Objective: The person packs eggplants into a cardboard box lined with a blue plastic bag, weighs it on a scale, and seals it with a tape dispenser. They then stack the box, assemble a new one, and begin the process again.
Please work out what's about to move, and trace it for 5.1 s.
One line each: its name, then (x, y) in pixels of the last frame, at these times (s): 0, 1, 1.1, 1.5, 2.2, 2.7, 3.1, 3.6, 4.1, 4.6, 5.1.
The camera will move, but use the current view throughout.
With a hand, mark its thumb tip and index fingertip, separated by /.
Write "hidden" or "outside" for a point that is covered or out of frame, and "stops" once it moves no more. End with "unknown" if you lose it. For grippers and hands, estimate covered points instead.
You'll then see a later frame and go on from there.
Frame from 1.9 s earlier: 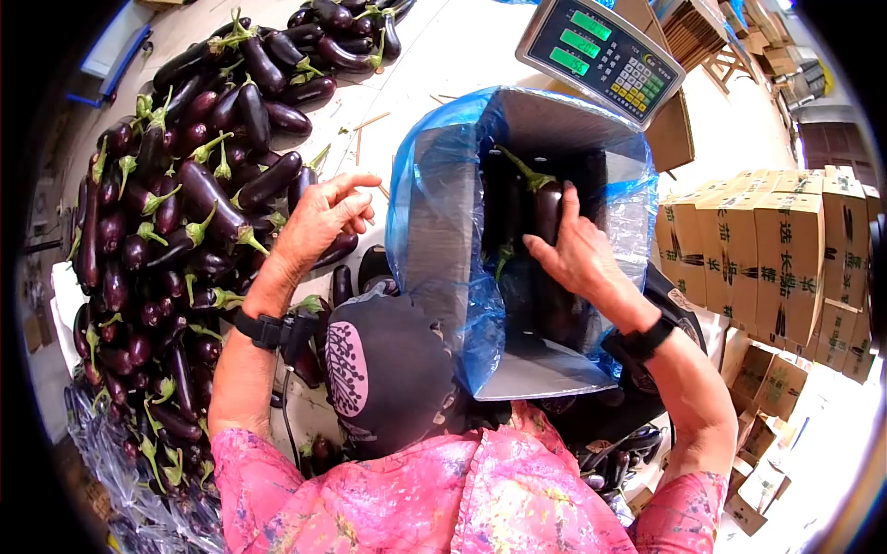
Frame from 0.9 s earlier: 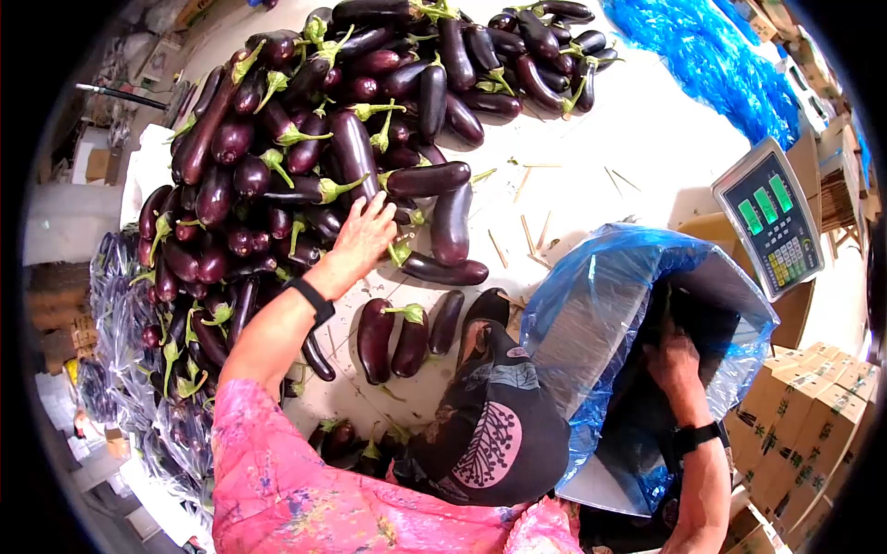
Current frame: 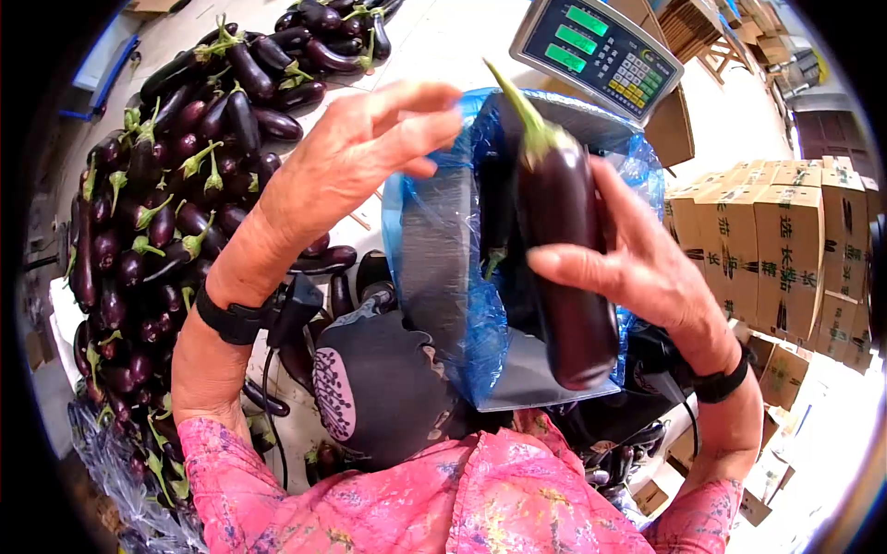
large long purple eggplant: (565, 256) (515, 270) (516, 275) (546, 299) (524, 261) (527, 247) (527, 247) hidden hidden hidden hidden
plump purple eggplant with scarred tip: (268, 169) (268, 169) (268, 169) (268, 169) (268, 169) (268, 169) (277, 178) (452, 148) (529, 238) (496, 214) (502, 228)
left hand: (452, 119)/(460, 96) (336, 266)/(339, 259) (336, 270)/(340, 260) (345, 258)/(349, 251) (360, 274)/(363, 266) (275, 217)/(251, 200) (287, 205)/(275, 192) (422, 170)/(435, 134) (402, 210)/(408, 189) (353, 259)/(358, 248) (367, 256)/(371, 243)
right hand: (538, 266)/(558, 174) (487, 234)/(536, 215) (489, 236)/(538, 211) (508, 247)/(542, 228) (480, 253)/(517, 203) (467, 252)/(488, 199) (477, 259)/(478, 200) (511, 220)/(494, 179) (517, 238)/(524, 224) (478, 226)/(501, 210) (480, 250)/(519, 219)

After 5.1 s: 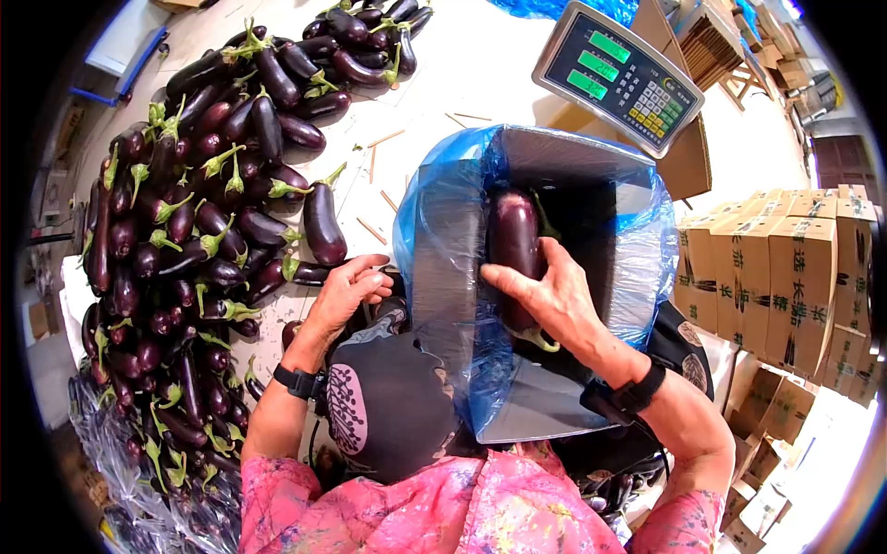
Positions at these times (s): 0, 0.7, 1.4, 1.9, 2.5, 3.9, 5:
plump purple eggplant with scarred tip: (514, 256) (486, 265) (528, 265) (504, 247) (494, 254) stops
slim blackish eggplant: (268, 130) (268, 130) (268, 130) (268, 130) (265, 116) (337, 461) (311, 423)
left hand: (380, 273)/(386, 260) (404, 286)/(413, 216) (424, 227)/(433, 203) (342, 253)/(348, 246) (284, 132)/(255, 134) (348, 470)/(334, 447) (217, 267)/(213, 237)
right hand: (491, 277)/(532, 247) (466, 331)/(504, 244) (552, 247)/(524, 248) (485, 261)/(506, 210) (517, 286)/(515, 257) (516, 295)/(506, 269) (525, 298)/(517, 271)

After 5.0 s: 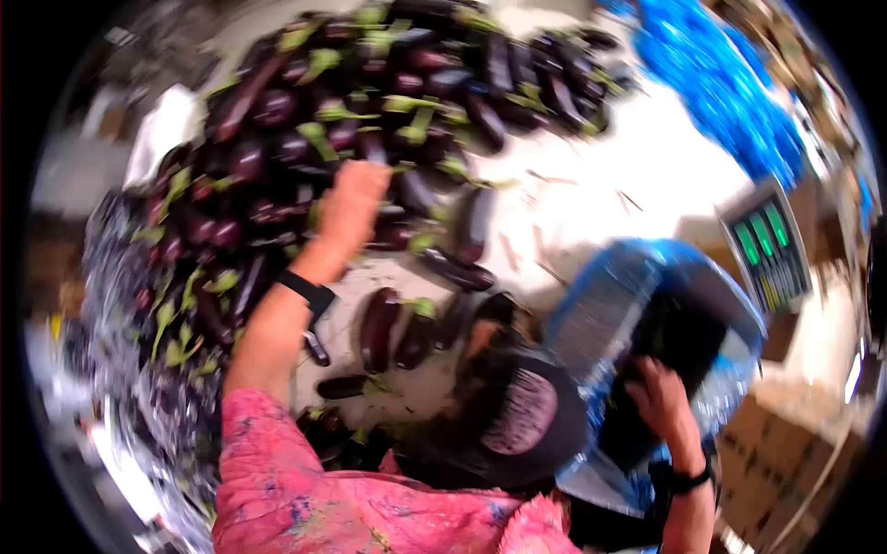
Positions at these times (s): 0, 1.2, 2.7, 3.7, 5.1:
glossy blackish eggplant: (330, 173) (645, 349) hidden hidden (670, 354)
long thin reddish eggplant: (247, 94) (247, 94) (261, 91) (363, 429) hidden
left hand: (368, 200)/(385, 171) (476, 284)/(481, 270) (257, 114)/(237, 122) (349, 441)/(340, 421) (236, 118)/(215, 102)
right hand: (632, 386)/(637, 362) (640, 338)/(674, 321) (635, 361)/(667, 333) (637, 362)/(661, 333) (622, 380)/(668, 348)

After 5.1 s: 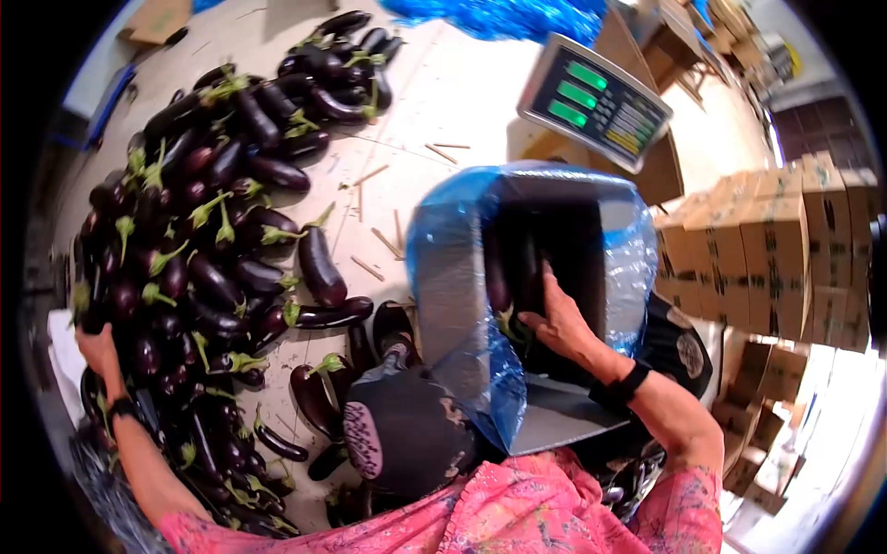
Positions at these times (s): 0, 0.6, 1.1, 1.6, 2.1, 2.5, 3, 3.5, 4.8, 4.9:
long dark eggplant with curved stem: (91, 294) (434, 287) (538, 279) (534, 285) (530, 277) (531, 283) (536, 279) (539, 286) (532, 269) (532, 269)
large fat purple eggplant: (124, 296) (124, 296) (124, 296) (124, 296) (124, 296) (124, 296) (124, 296) (124, 296) (168, 422) (187, 432)
left hand: (101, 321)/(81, 320) (460, 330)/(482, 237) (522, 277)/(558, 263) (541, 286)/(555, 277) (516, 260)/(554, 231) (509, 254)/(549, 229) (525, 247)/(546, 235) (537, 261)/(537, 253) (160, 469)/(166, 409) (156, 476)/(169, 403)
right hand: (523, 315)/(548, 259) (531, 291)/(557, 265) (552, 299)/(578, 254) (555, 332)/(558, 304) (534, 321)/(548, 308) (522, 340)/(529, 335) (532, 326)/(554, 321) (528, 325)/(554, 317) (537, 354)/(539, 335) (539, 351)/(539, 332)

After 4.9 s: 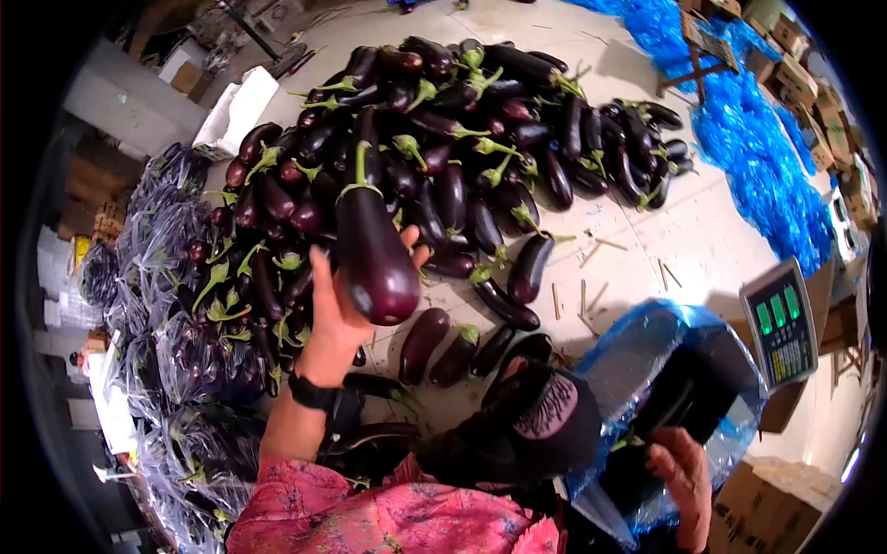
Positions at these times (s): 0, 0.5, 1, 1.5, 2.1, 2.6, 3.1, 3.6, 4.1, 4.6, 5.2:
large fat purple eggplant: (376, 253) (678, 447) (644, 469) stops
curved reddish-purple eggplant: (423, 345) (423, 345) (423, 345) (423, 345) (423, 345) (423, 345) (423, 345) (423, 345) (423, 345) (425, 342) (416, 311)
left hand: (313, 241)/(393, 222) (729, 438)/(709, 404) (674, 466)/(658, 430) (658, 472)/(659, 429) (674, 432)/(692, 387) (659, 355)/(655, 328) (665, 344)/(672, 330) (635, 228)/(628, 218) (412, 299)/(412, 295) (443, 325)/(429, 300) (429, 313)/(408, 285)
right hand: (654, 446)/(655, 438) (720, 454)/(728, 445) (714, 466)/(729, 455) (692, 463)/(714, 448) (709, 465)/(737, 450) (717, 462)/(726, 456) (716, 465)/(717, 453) (736, 475)/(750, 463) (681, 461)/(695, 439) (660, 460)/(672, 440) (660, 453)/(673, 433)

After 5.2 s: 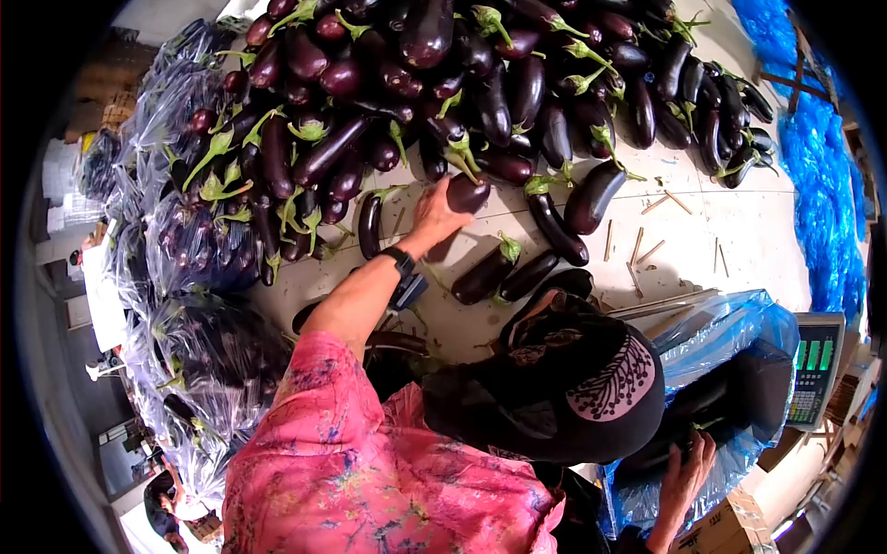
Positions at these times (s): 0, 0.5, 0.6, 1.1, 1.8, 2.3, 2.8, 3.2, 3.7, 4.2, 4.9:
short purple eggplant with green cap: (484, 276) (494, 265) (503, 255) (496, 222) stops
small slender dark eggplant: (528, 274) (528, 274) (528, 274) (518, 272) (420, 262) (421, 293) stops
slender glossy purple eggplant: (330, 150) (330, 150) (330, 150) (330, 150) (330, 150) (328, 147) (324, 247) (339, 322) (330, 355) stops
tapered reddish-purple eggplant: (342, 76) (342, 76) (342, 76) (342, 76) (342, 76) (342, 76) (342, 76) (342, 76) (355, 101) (351, 238) (369, 352)
left hand: (469, 217)/(449, 179) (498, 283)/(484, 247) (502, 271)/(492, 237) (521, 289)/(513, 267) (422, 250)/(436, 251) (327, 171)/(315, 149) (327, 246)/(356, 237) (377, 318)/(385, 288) (379, 116)/(349, 129) (363, 245)/(372, 218) (341, 126)/(327, 121)

